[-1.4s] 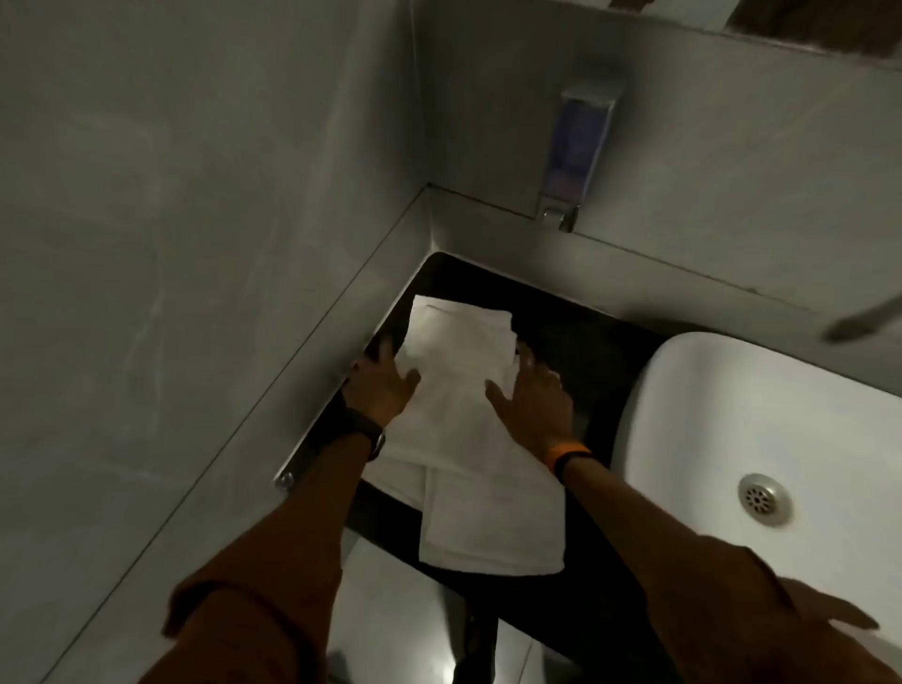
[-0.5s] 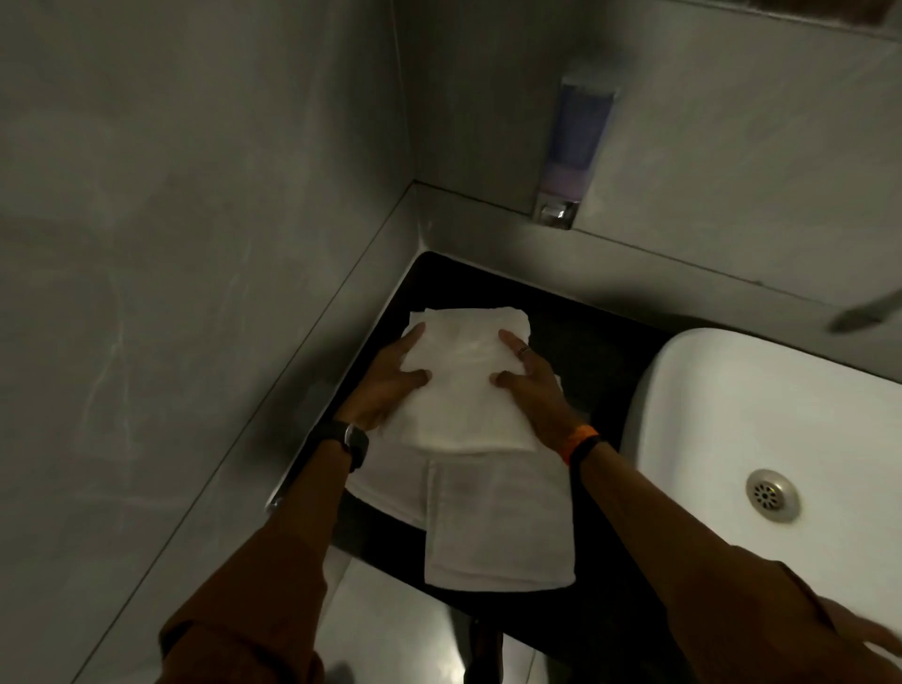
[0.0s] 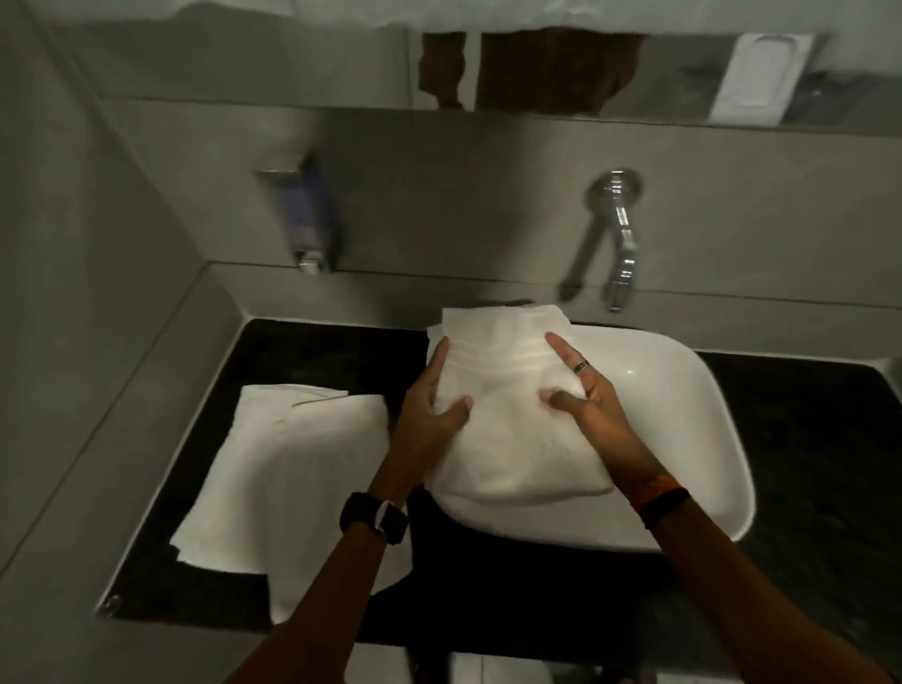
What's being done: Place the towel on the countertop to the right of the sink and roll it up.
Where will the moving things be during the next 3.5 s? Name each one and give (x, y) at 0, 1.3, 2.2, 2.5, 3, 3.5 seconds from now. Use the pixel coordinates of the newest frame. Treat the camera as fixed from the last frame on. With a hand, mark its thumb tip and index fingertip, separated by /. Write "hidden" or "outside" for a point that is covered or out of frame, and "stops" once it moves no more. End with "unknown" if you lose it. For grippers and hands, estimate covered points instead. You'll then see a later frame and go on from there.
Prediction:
white hand towel: (510, 405) (837, 509) (829, 497) (834, 499) (839, 521) (840, 529)
left hand: (472, 399)/(447, 343) (816, 620)/(796, 591) (835, 584)/(813, 539) (834, 566)/(808, 536) (840, 574)/(800, 531) (824, 575)/(792, 526)
right hand: (542, 393)/(549, 339) (889, 646)/(852, 593) (845, 601)/(832, 553) (849, 595)/(826, 541) (839, 591)/(817, 530) (829, 575)/(808, 520)

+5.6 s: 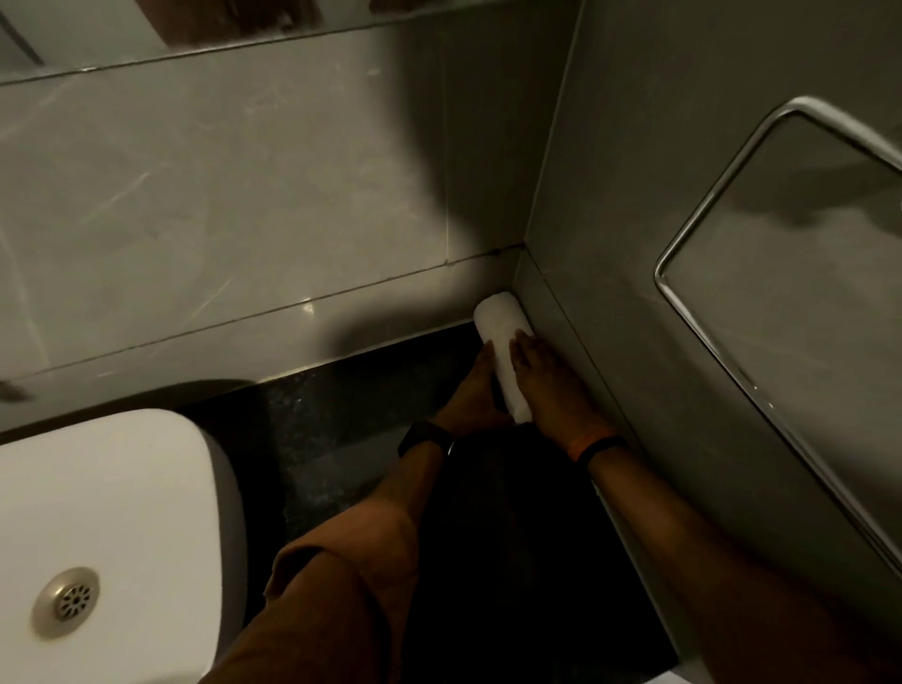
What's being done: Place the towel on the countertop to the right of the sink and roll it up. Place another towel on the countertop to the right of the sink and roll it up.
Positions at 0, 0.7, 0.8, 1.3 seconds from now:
white hand towel: (505, 353) (509, 371) (509, 371) hidden
left hand: (517, 418)/(492, 347) (299, 466)/(267, 370) (176, 511)/(126, 415) outside
right hand: (517, 410)/(516, 338) (327, 446)/(335, 361) (205, 489)/(215, 391) outside

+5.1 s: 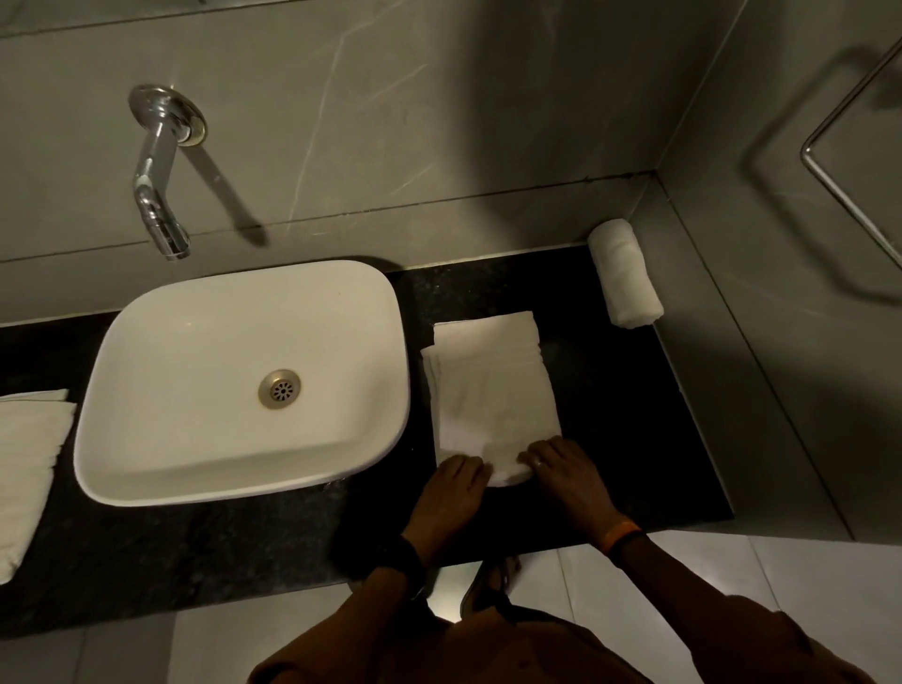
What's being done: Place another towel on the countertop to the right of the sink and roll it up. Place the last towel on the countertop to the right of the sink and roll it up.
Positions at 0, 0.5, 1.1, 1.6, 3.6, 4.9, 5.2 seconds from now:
white hand towel: (492, 396) (499, 401) (499, 406) (500, 409) (577, 289) (581, 281) (581, 281)
left hand: (476, 496)/(483, 477) (498, 482)/(497, 441) (490, 473)/(488, 445) (489, 465)/(487, 430) (583, 337)/(562, 275) (184, 341)/(136, 287) outside
right hand: (539, 491)/(528, 466) (521, 469)/(514, 441) (514, 468)/(511, 430) (507, 471)/(505, 424) (589, 337)/(601, 275) (211, 341)/(210, 268) (0, 418)/outside

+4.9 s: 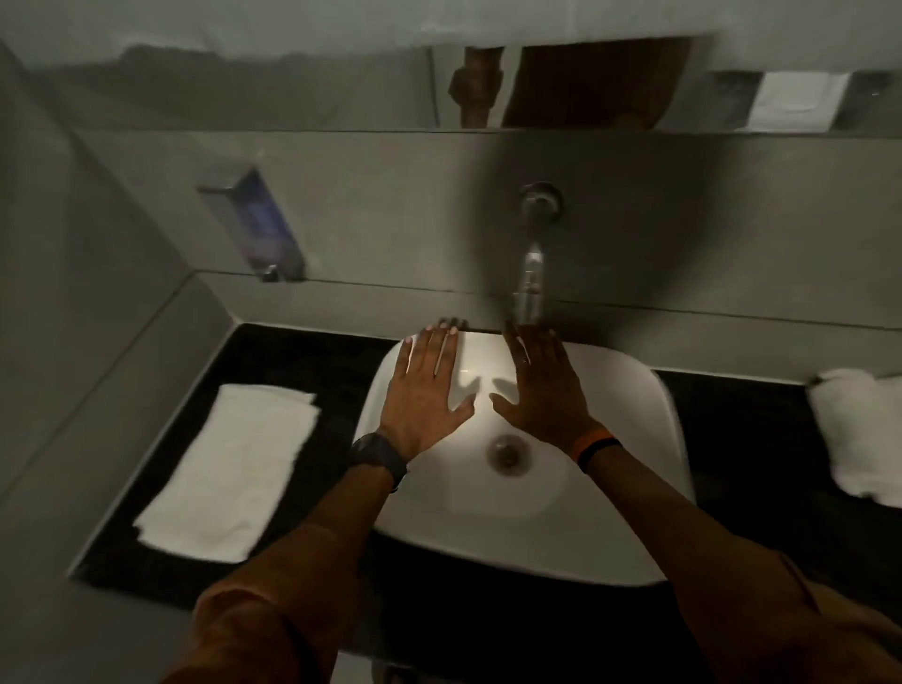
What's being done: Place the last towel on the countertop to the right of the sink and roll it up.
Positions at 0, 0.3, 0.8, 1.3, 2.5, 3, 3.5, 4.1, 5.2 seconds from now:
white hand towel: (233, 470) (233, 470) (272, 470) (296, 470) (713, 528) (705, 517) (706, 515) (713, 533) (701, 557)
left hand: (476, 392)/(449, 334) (284, 413)/(256, 369) (230, 467)/(207, 437) (262, 451)/(251, 411) (738, 572)/(709, 506) (737, 634)/(736, 614) (762, 617)/(752, 589) (766, 609)/(745, 576) (761, 600)/(750, 535)
right hand: (491, 397)/(511, 332) (298, 414)/(312, 360) (240, 477)/(271, 433) (274, 442)/(274, 410) (839, 591)/(806, 536) outside/(776, 623) (801, 642)/(783, 586) (783, 640)/(773, 572) (775, 589)/(770, 547)

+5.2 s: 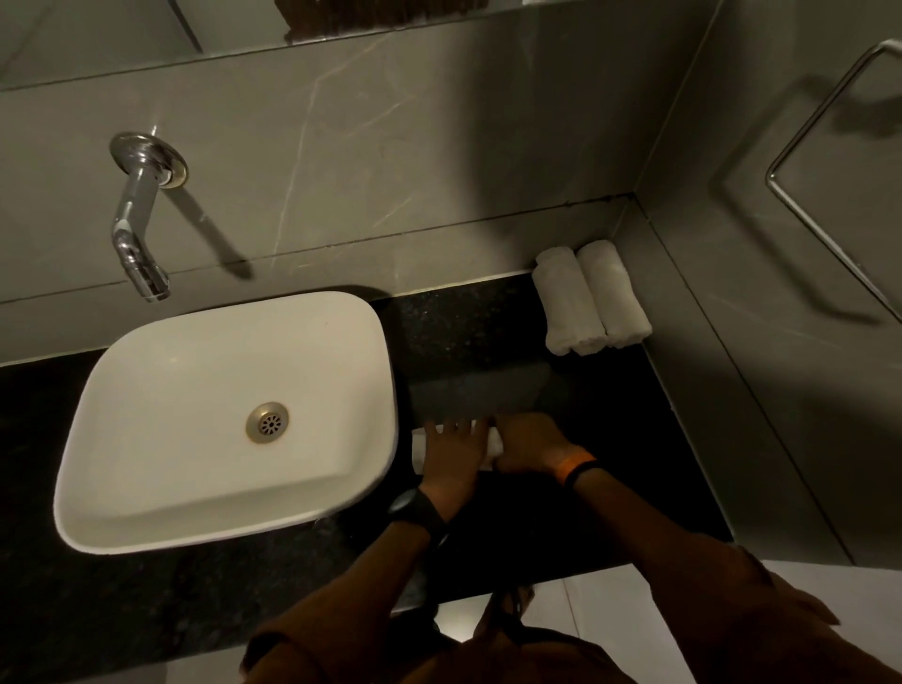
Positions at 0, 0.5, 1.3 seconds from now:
white hand towel: (479, 446) (466, 400) (536, 304)
left hand: (488, 470)/(481, 419) (495, 447)/(464, 391) (553, 359)/(522, 299)
right hand: (492, 458)/(496, 424) (482, 428)/(499, 384) (547, 355)/(557, 303)

